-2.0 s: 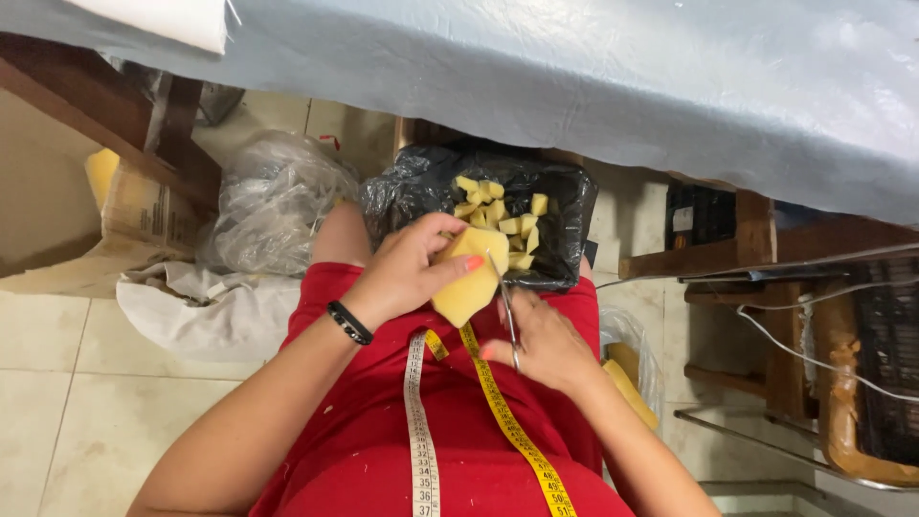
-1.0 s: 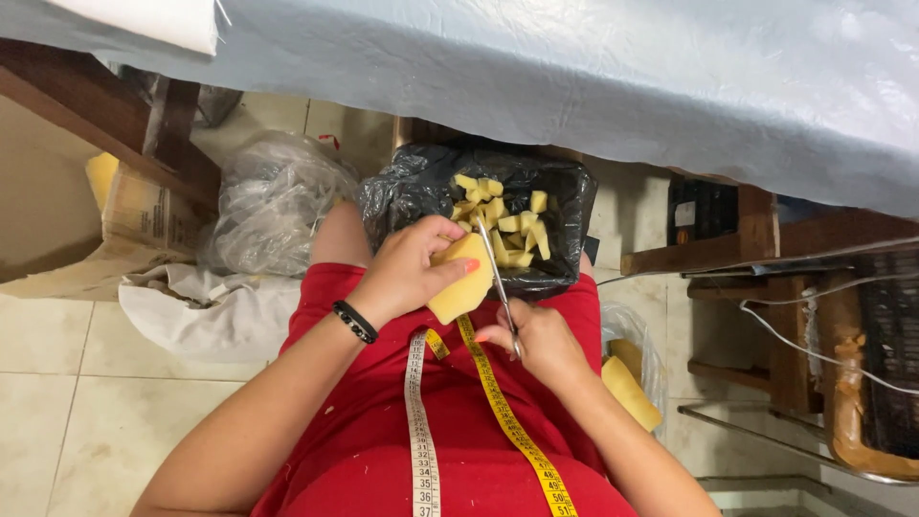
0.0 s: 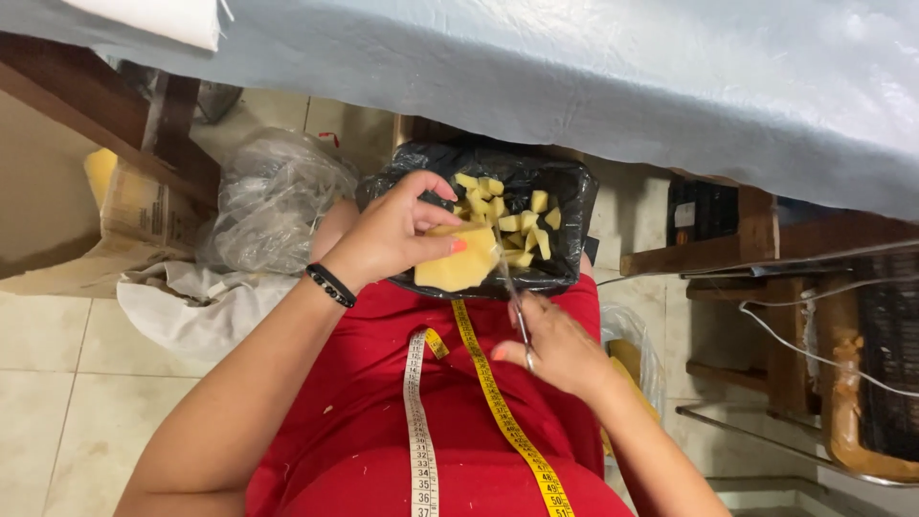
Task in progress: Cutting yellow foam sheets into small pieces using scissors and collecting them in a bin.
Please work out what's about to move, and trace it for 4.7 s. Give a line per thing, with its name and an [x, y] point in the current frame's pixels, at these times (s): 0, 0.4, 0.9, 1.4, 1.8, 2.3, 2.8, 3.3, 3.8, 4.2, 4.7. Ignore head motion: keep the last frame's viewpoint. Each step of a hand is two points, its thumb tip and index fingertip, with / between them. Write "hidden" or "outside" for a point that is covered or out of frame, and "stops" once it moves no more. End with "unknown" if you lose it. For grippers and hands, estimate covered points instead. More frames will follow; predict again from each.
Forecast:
metal scissors: [515, 302] [502, 285] [505, 297] [518, 299] [504, 290] [527, 285] [502, 283] [503, 284] [507, 299] [502, 284] [503, 286]
yellow foam chunk: [459, 257] [463, 264] [471, 265] [463, 266] [462, 266] [460, 251] [467, 262] [478, 249] [479, 246] [475, 250] [482, 237]
left hand: [462, 254]/[454, 200] [459, 249]/[456, 199] [467, 252]/[457, 210] [458, 250]/[459, 196] [468, 250]/[458, 188] [459, 234]/[435, 189] [465, 245]/[435, 211] [476, 243]/[446, 218] [468, 232]/[440, 200] [467, 240]/[449, 208] [479, 251]/[469, 224]
right hand: [490, 352]/[514, 326] [484, 335]/[515, 327] [484, 345]/[493, 329] [499, 352]/[516, 329] [489, 344]/[519, 331] [509, 349]/[521, 328] [480, 331]/[507, 325] [480, 329]/[494, 324] [474, 347]/[508, 323] [480, 328]/[503, 328] [482, 329]/[496, 326]

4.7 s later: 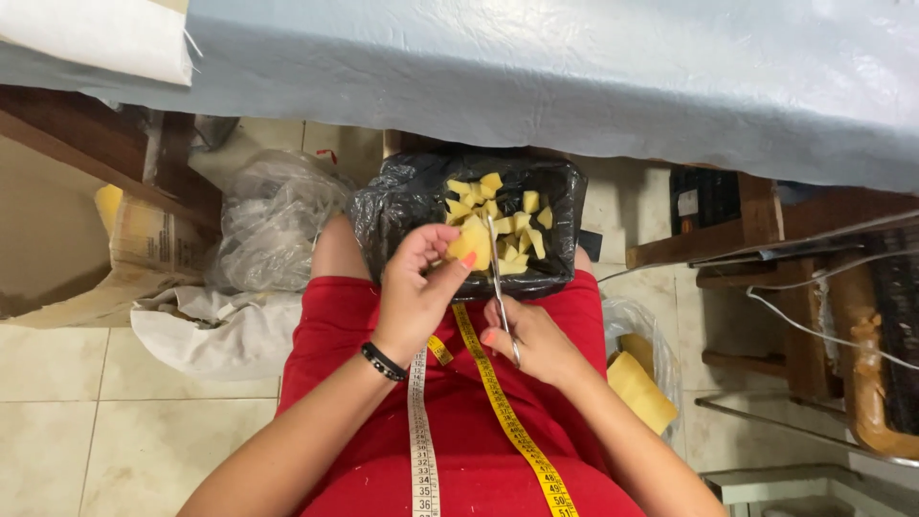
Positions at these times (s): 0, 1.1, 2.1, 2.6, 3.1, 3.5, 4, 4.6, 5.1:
yellow foam chunk: [471, 244] [464, 250] [465, 249] [476, 256] [455, 239] [472, 257] [462, 246] [465, 255] [489, 253]
left hand: [469, 258]/[458, 232] [455, 254]/[440, 229] [466, 260]/[446, 234] [476, 272]/[457, 248] [458, 259]/[446, 226] [467, 268]/[446, 240] [459, 261]/[453, 223] [464, 261]/[445, 231] [472, 265]/[468, 233]
right hand: [480, 335]/[495, 330] [480, 339]/[496, 342] [470, 338]/[489, 336] [470, 353]/[488, 328] [492, 342]/[504, 331] [474, 344]/[500, 340] [500, 340]/[501, 339] [481, 346]/[496, 346] [471, 359]/[498, 325]

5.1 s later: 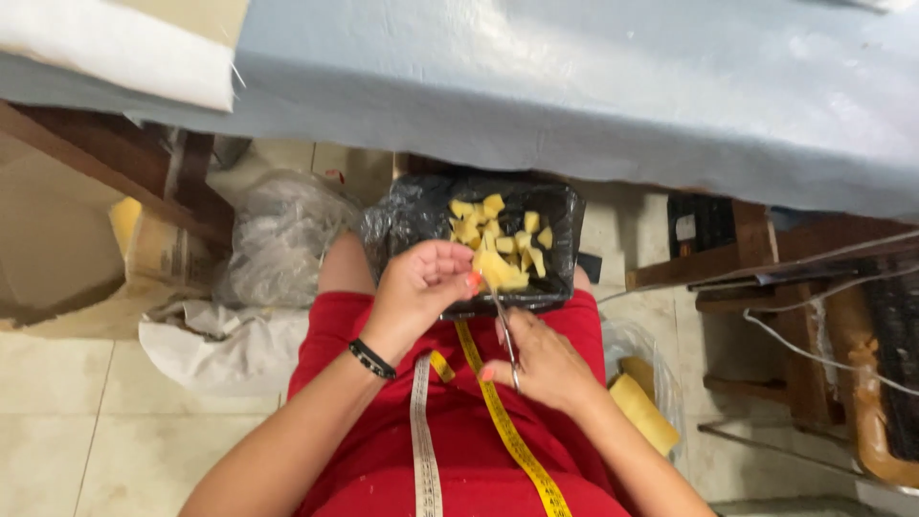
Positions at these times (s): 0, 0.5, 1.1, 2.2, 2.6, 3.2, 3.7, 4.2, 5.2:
metal scissors: [503, 319] [498, 312] [525, 266] [423, 297] [306, 257] [283, 228] [265, 245] [290, 243] [281, 273]
clear plastic bag: [287, 240] [287, 240] [287, 240] [253, 247] [171, 258] [227, 292] [265, 301] [282, 314] [235, 329]
left hand: [476, 282]/[472, 252] [472, 277]/[468, 263] [301, 307]/[309, 297] [257, 284]/[256, 238] [209, 238]/[218, 254] [301, 299]/[292, 278] [343, 351]/[346, 350] [344, 382]/[335, 383] [270, 284]/[288, 282]
right hand: [475, 373]/[501, 341] [478, 348]/[499, 355] [506, 312]/[493, 313] [393, 349]/[409, 338] [285, 315]/[306, 243] [281, 279]/[284, 266] [274, 280]/[270, 275] [284, 270]/[279, 270] [259, 280]/[282, 292]

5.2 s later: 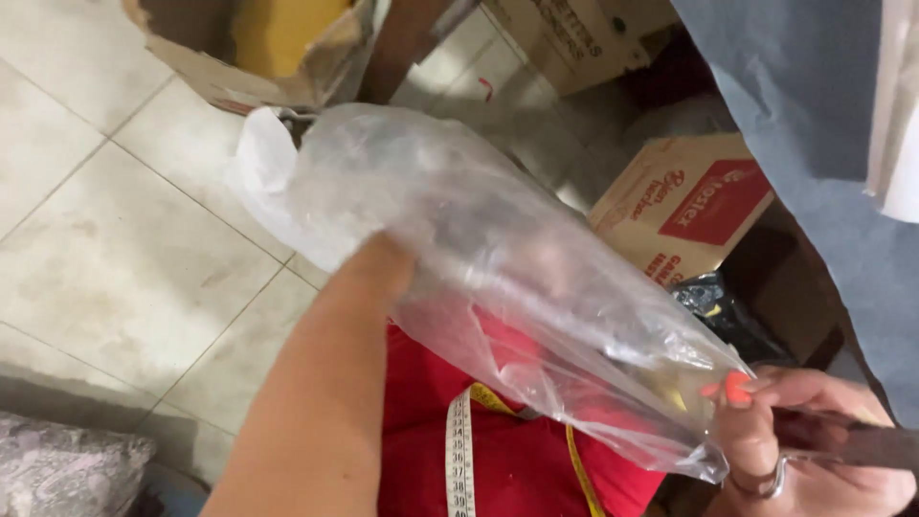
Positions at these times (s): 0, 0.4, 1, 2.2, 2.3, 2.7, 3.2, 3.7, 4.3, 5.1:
metal scissors: [847, 442] [846, 408] hidden [782, 446] [777, 445] [758, 424] [708, 421] [753, 466] [688, 419] [750, 465]
long yellow foam strip: hidden hidden hidden [664, 346] [663, 358] [681, 364] [645, 344] [622, 340] [654, 333] [668, 355]
clear plastic bag: [495, 273] [487, 253] [518, 259] [534, 204] stops
left hand: [510, 223]/[514, 225] [473, 237]/[480, 232] [458, 205]/[468, 190] [614, 345]/[601, 317] [618, 364]/[602, 333] [649, 378]/[628, 345] [618, 352]/[599, 322] [597, 326]/[583, 305] [644, 316]/[629, 291] [640, 376]/[617, 337]
right hand: [736, 371]/[753, 406] [715, 359]/[728, 378] [734, 334]/[765, 354] [796, 511]/[716, 443] [777, 490]/[720, 446] [726, 456]/[725, 456] [678, 452]/[682, 463] outside/[707, 486] [665, 461]/[665, 462] outside/[694, 488]

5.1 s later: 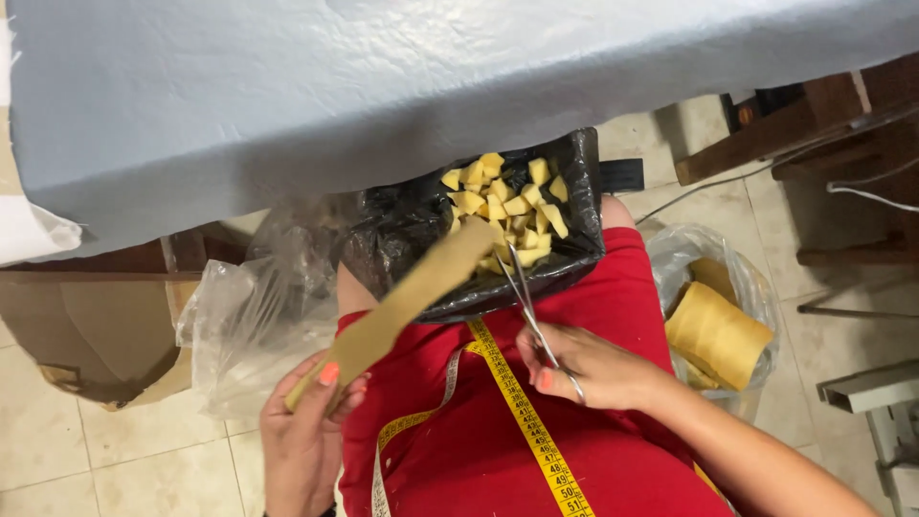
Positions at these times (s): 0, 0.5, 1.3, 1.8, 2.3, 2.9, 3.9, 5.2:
long yellow foam strip: [398, 309] [426, 324] [423, 326] [418, 318] [411, 300] [408, 290] [424, 321] [418, 291]
left hand: [333, 375]/[332, 351] [367, 380]/[365, 359] [372, 375]/[371, 354] [378, 364]/[364, 323] [361, 335]/[356, 301] [354, 323]/[353, 288] [398, 372]/[379, 336] [376, 322]/[378, 285]
right hand: [541, 375]/[537, 369] [522, 350]/[532, 348] [509, 359]/[535, 358] [522, 359]/[541, 361] [553, 383]/[550, 352] [531, 365]/[549, 359] [510, 358]/[530, 362] [537, 361]/[552, 356]

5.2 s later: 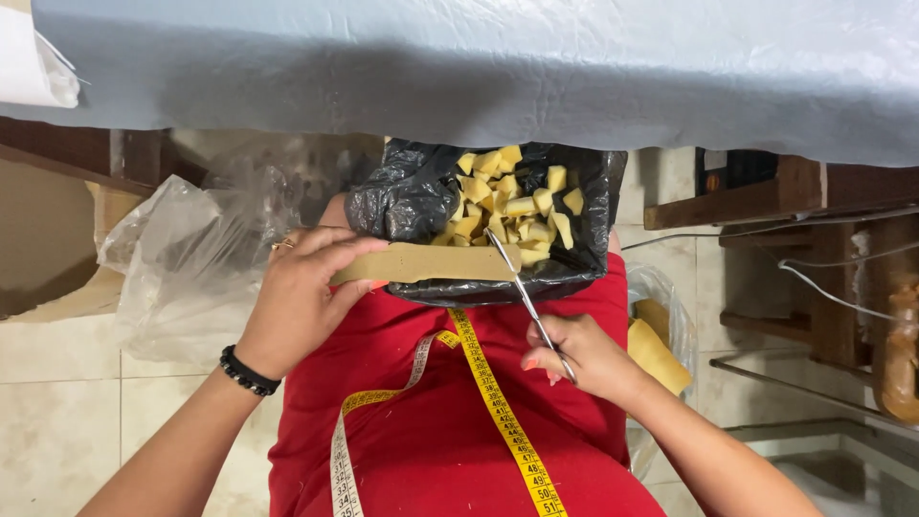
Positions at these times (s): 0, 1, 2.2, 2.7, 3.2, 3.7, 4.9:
metal scissors: [527, 302] [520, 326] [516, 302] [523, 302] [530, 319] [525, 306] [526, 312]
long yellow foam strip: [424, 263] [442, 304] [439, 297] [432, 289] [435, 281] [443, 263] [436, 279]
left hand: [371, 284]/[384, 247] [418, 341]/[408, 303] [413, 334]/[407, 297] [400, 325]/[398, 287] [390, 293]/[406, 262] [402, 277]/[419, 244] [407, 306]/[409, 267]
right hand: [522, 359]/[534, 357] [522, 382]/[506, 367] [496, 352]/[510, 358] [506, 351]/[514, 364] [533, 396]/[528, 358] [516, 365]/[532, 362] [525, 369]/[514, 357]

